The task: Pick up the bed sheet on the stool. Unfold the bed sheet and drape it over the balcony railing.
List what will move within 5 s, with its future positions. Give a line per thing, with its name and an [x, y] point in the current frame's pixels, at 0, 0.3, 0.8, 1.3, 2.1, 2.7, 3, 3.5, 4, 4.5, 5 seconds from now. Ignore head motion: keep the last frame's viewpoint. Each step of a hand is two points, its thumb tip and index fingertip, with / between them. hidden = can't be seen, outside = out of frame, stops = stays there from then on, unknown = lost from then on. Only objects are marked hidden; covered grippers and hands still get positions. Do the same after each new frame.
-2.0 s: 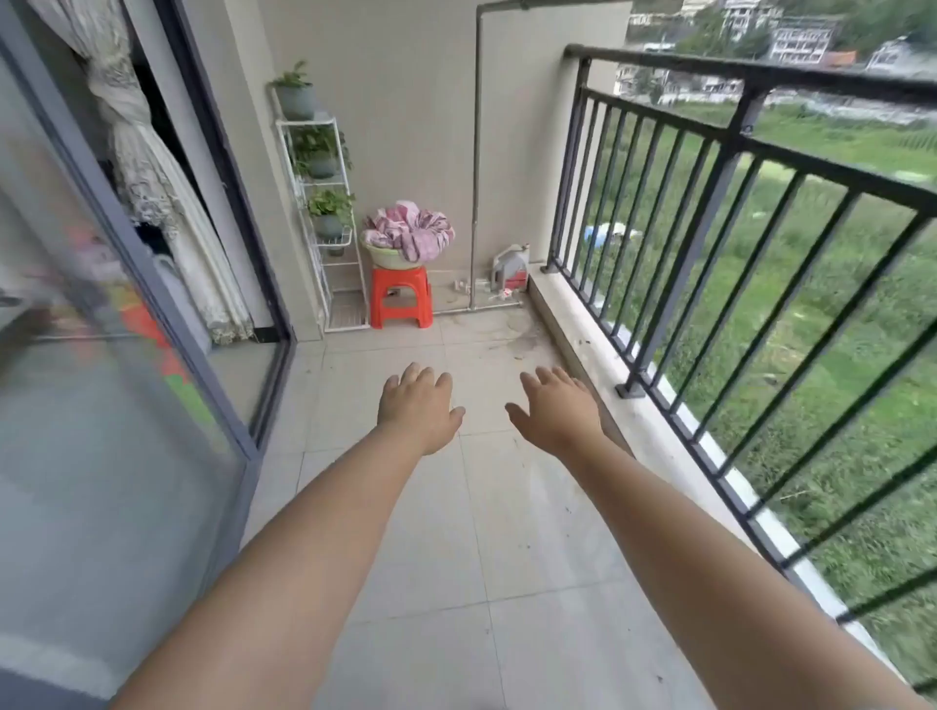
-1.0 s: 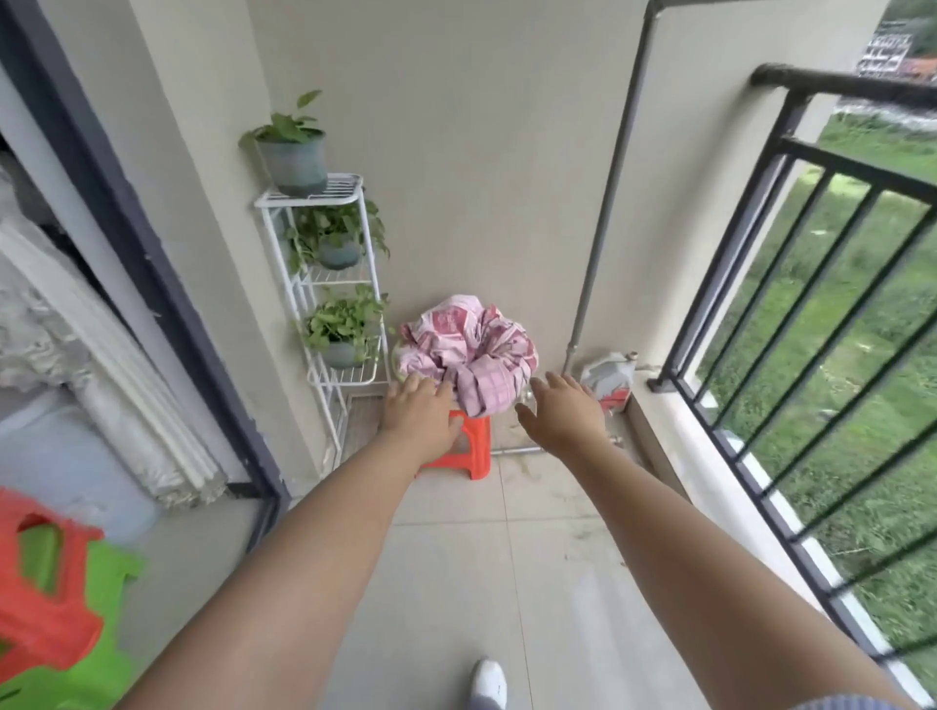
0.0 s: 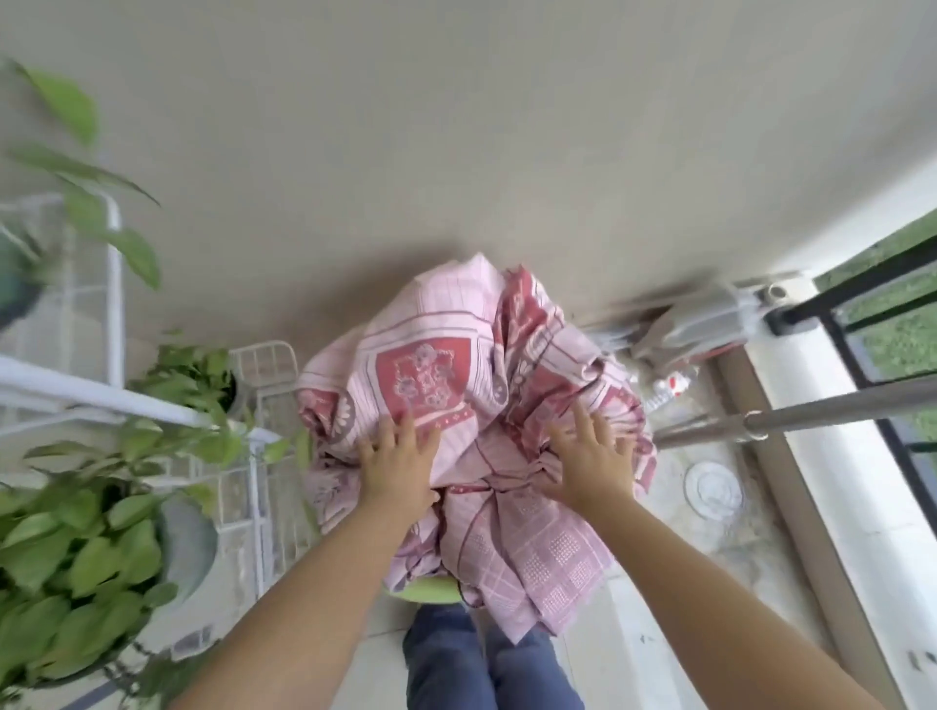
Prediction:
pink floral bed sheet: [480, 432] [471, 436] [468, 447] [436, 459] hidden hidden hidden hidden hidden hidden hidden
left hand: [431, 484]/[431, 416] [399, 498]/[396, 484] [389, 456]/[407, 431] [359, 367]/[412, 350] unknown
right hand: [533, 478]/[546, 408] [561, 482]/[548, 449] [554, 439]/[536, 437] [605, 361]/[561, 351] unknown

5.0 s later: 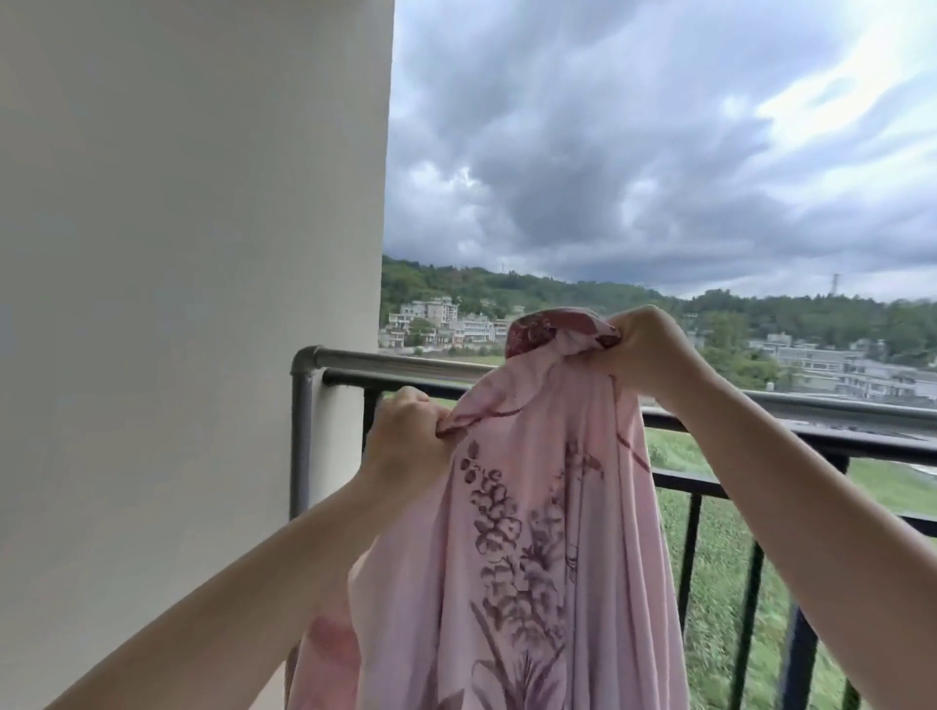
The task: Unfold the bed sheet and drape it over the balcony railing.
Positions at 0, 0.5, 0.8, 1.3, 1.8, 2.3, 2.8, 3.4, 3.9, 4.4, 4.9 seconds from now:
pink floral bed sheet: [512, 542] [534, 507] [562, 570] [576, 516] [496, 352] [444, 388] [432, 419] [442, 487] [469, 510] [526, 398] [566, 462]
left hand: [469, 419]/[453, 457] [465, 360]/[476, 357] [534, 477]/[510, 431] [416, 329]/[432, 324] [363, 237]/[344, 157] [385, 327]/[390, 314] [422, 314]/[417, 323] [448, 368]/[440, 347] [466, 374]/[447, 363] [459, 300]/[454, 305] [599, 355]/[563, 378]
right hand: [563, 356]/[579, 351] [631, 348]/[623, 351] [626, 377]/[616, 380] [628, 387]/[655, 393] [571, 205]/[580, 198] [501, 297]/[515, 302] [470, 310]/[480, 316] [535, 397]/[565, 358] [638, 415]/[623, 437] [622, 248]/[624, 248] [618, 282]/[621, 293]

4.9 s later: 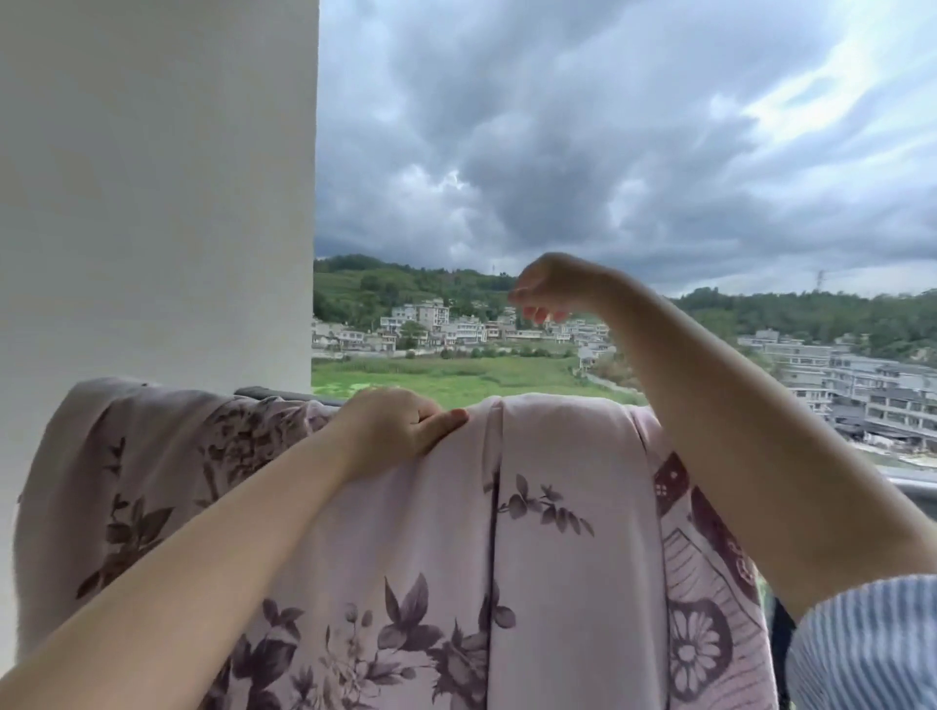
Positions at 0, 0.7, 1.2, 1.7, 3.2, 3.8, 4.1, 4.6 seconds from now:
pink floral bed sheet: [425, 556] [463, 685] [674, 598] [770, 621] outside outside outside outside
left hand: [463, 407]/[415, 439] [437, 403]/[400, 394] [474, 387]/[449, 395] [835, 444]/[822, 470] outside outside outside outside
right hand: [512, 298]/[522, 312] [880, 612]/[888, 670] outside [916, 459]/[931, 476] outside outside outside outside

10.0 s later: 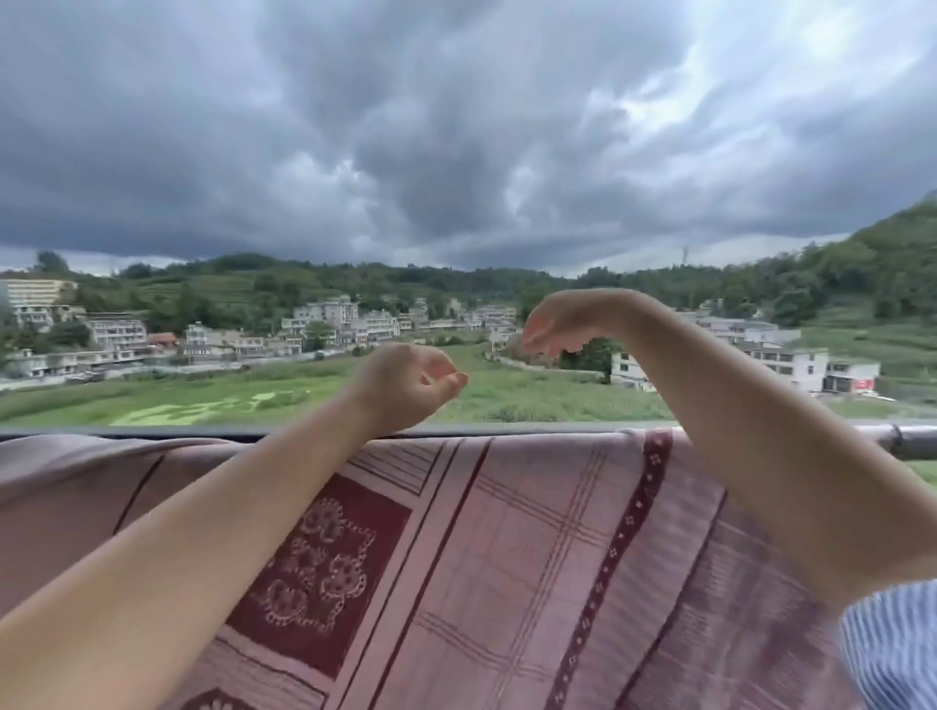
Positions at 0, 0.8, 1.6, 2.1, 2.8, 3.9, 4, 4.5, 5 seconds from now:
pink floral bed sheet: [425, 571] [484, 666] [684, 587] [690, 620] [802, 587] [307, 699] [307, 699] [307, 699] outside
left hand: [463, 371]/[457, 368] [557, 423]/[559, 437] [829, 398]/[799, 416] [887, 471]/[899, 443] outside outside/[143, 655] outside outside outside
right hand: [523, 348]/[527, 351] [904, 544]/[913, 592] [928, 376]/outside outside outside [503, 606]/[489, 544] [362, 633]/[354, 573] outside outside

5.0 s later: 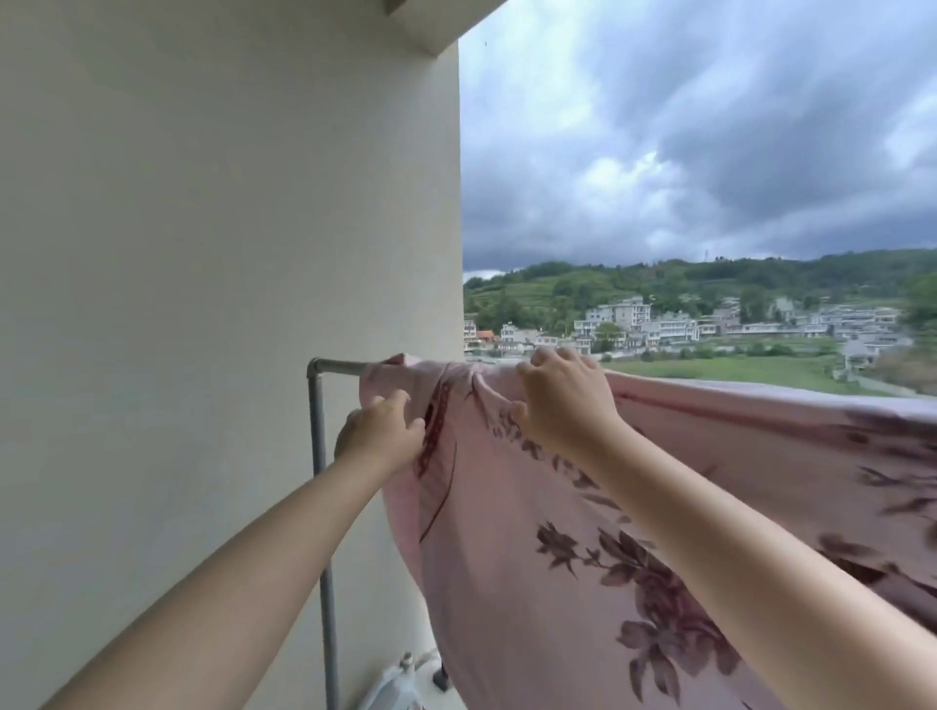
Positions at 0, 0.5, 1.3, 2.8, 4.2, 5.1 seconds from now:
pink floral bed sheet: [644, 542] [588, 478] [663, 615] [762, 634] outside outside
left hand: [417, 415]/[403, 398] [425, 363]/[418, 366] [362, 426]/[370, 437] [341, 416]/[366, 432] [481, 432]/[486, 443] [596, 291]/[611, 300]
right hand: [520, 390]/[518, 372] [450, 356]/[450, 366] [432, 413]/[437, 395] [463, 386]/[463, 362] [623, 439]/[633, 438] [699, 327]/[678, 367]

